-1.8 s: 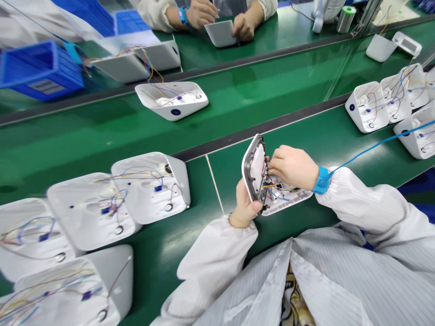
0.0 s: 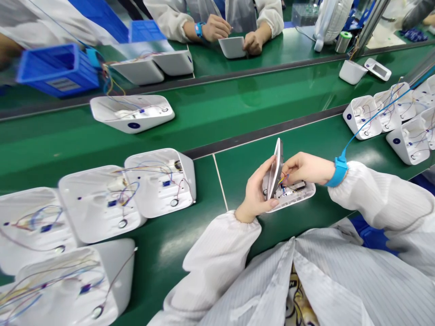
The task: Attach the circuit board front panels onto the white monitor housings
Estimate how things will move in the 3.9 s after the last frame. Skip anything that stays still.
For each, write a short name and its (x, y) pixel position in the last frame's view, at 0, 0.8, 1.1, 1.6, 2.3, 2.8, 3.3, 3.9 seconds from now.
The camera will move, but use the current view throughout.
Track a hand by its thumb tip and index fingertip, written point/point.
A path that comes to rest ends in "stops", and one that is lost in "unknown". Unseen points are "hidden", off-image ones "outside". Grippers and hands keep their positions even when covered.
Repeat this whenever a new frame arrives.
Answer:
white front panel with display: (275, 168) (289, 178) (294, 182) (289, 174) (278, 181) (289, 172) (292, 172) (284, 181)
white monitor housing: (292, 193) (304, 193) hidden hidden hidden hidden hidden hidden
left hand: (277, 206)/(276, 159) (291, 204)/(289, 167) (289, 211)/(294, 172) (297, 201)/(277, 161) (271, 151)/(264, 140) (279, 156)/(265, 146) (303, 199)/(282, 157) (300, 196)/(285, 165)
right hand: (283, 186)/(281, 183) (284, 172)/(280, 164) (303, 155)/(299, 159) (303, 184)/(299, 170) (294, 181)/(288, 160) (288, 148)/(293, 154) (292, 170)/(296, 154) (274, 189)/(260, 165)

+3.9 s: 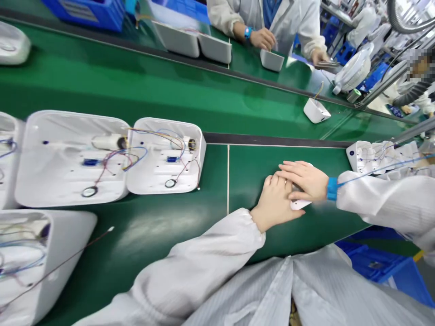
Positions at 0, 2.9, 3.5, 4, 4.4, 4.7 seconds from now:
white monitor housing with wires: (12, 43) (226, 100) (245, 154) (222, 157) (229, 157) (231, 155)
white monitor housing with wires: (316, 110) (316, 110) (316, 110) (256, 89) (246, 96) (279, 132)
left hand: (303, 211)/(296, 178) (233, 117)/(215, 115) (242, 179)/(237, 179) (217, 185)/(203, 183) (225, 187)/(209, 186) (228, 186)/(210, 186)
right hand: (285, 197)/(275, 171) (311, 156)/(299, 155) (322, 169)/(313, 167) (267, 120)/(260, 106) (249, 115)/(251, 110) (267, 138)/(269, 136)

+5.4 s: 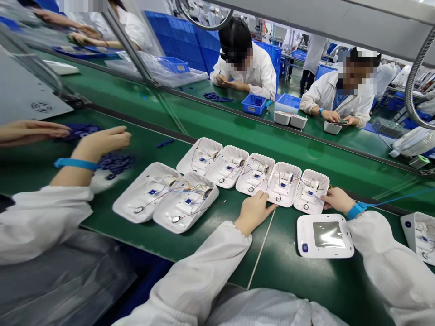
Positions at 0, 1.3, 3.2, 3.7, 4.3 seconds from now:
white front panel with display: (325, 235) (342, 234) (339, 141) stops
white monitor housing with wires: (283, 184) (253, 174) stops
white monitor housing with wires: (311, 191) (279, 185) stops
left hand: (276, 205)/(268, 201) (334, 254)/(335, 216) (328, 256)/(330, 256) (349, 318)/(346, 310) (351, 316)/(346, 309)
right hand: (320, 199)/(324, 202) (335, 251)/(342, 229) (336, 174)/(333, 175) (305, 201)/(300, 202) (304, 203)/(300, 203)

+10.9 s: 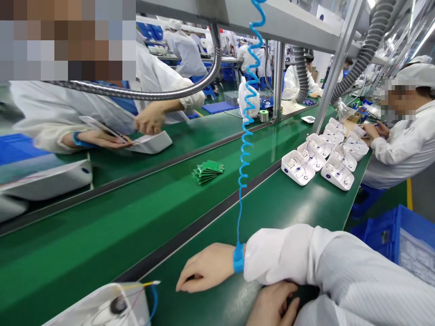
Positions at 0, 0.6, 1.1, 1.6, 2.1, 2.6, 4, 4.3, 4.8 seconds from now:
left hand: (293, 301)/(299, 297) (294, 301)/(299, 298) (295, 300)/(300, 298) (294, 300)/(300, 296) (294, 301)/(300, 296) (295, 301)/(301, 297) (305, 303)/(305, 294) stops
right hand: (180, 291)/(176, 291) (180, 291)/(177, 290) (181, 290)/(177, 291) (180, 290)/(177, 290) (181, 290)/(176, 290) (181, 289)/(176, 291) (190, 286)/(185, 293) stops

